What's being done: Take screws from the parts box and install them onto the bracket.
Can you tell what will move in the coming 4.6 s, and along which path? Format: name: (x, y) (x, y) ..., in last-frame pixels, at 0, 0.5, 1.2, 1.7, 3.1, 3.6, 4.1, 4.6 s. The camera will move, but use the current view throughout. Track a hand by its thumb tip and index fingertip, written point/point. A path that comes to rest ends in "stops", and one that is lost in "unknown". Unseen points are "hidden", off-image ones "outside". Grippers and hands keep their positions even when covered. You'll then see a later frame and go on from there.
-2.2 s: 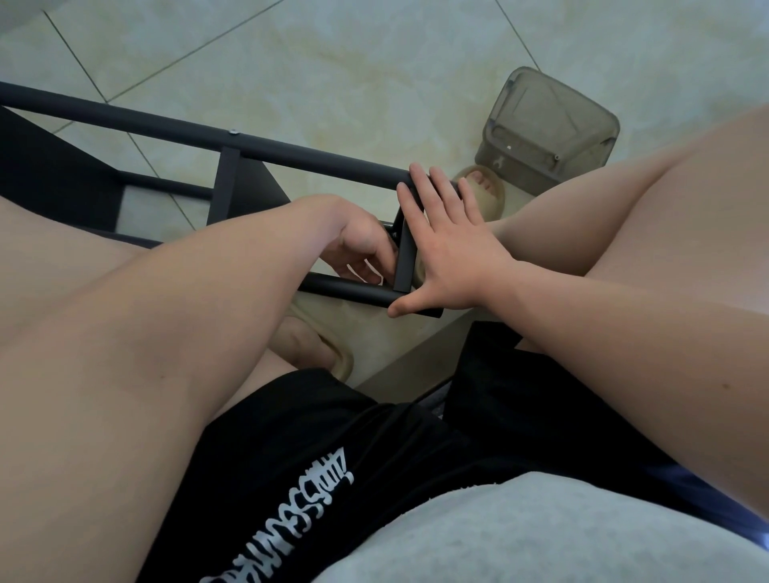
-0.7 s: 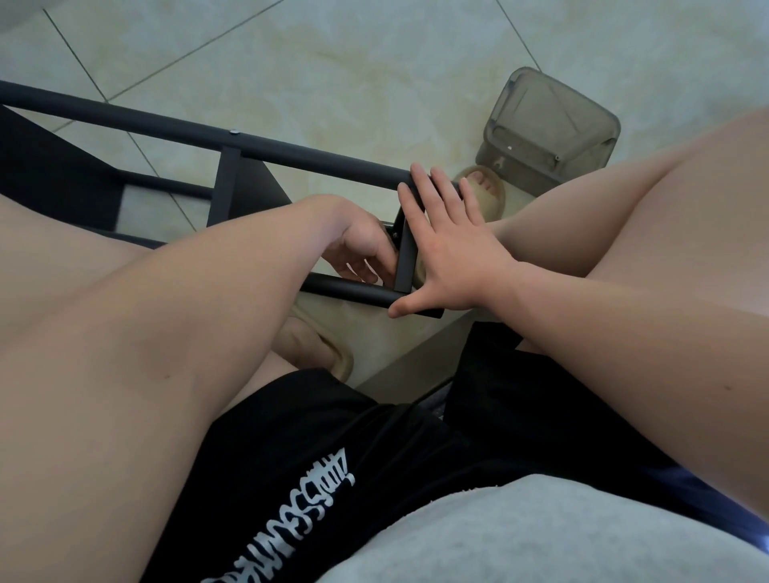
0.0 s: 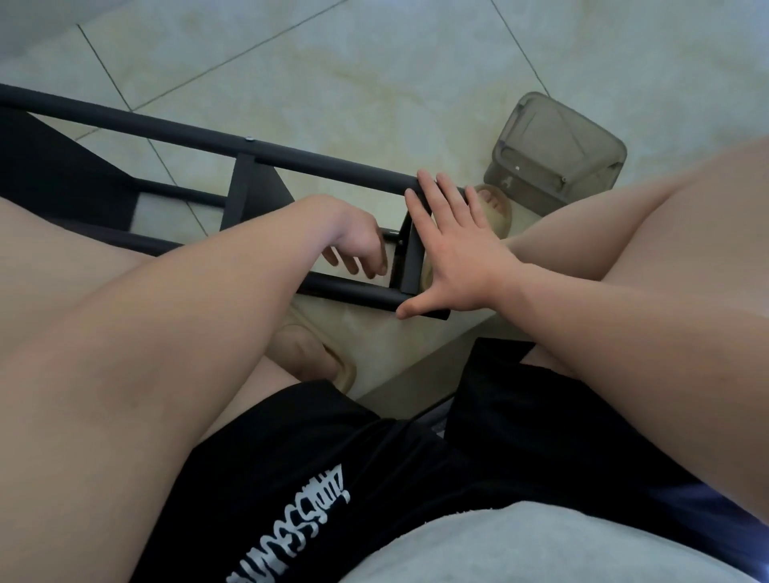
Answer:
black metal shelf rack: (254, 195) (228, 127) (259, 120) (265, 145) (249, 86) stops
small metal screw: hidden hidden hidden hidden hidden (515, 167) (529, 132) (545, 90)
left hand: (383, 270)/(386, 271) (330, 166)/(315, 149) (266, 6)/(278, 17) (252, 7)/outside (503, 83)/(499, 61) (510, 131)/(501, 133) (516, 132)/(510, 135) (470, 74)/(459, 87)
right hand: (390, 311)/(412, 186) (397, 137)/(396, 93) (374, 13)/outside (336, 4)/outside (543, 110)/(548, 79) (546, 182)/(541, 176) (511, 185)/(508, 176) (547, 96)/(545, 94)

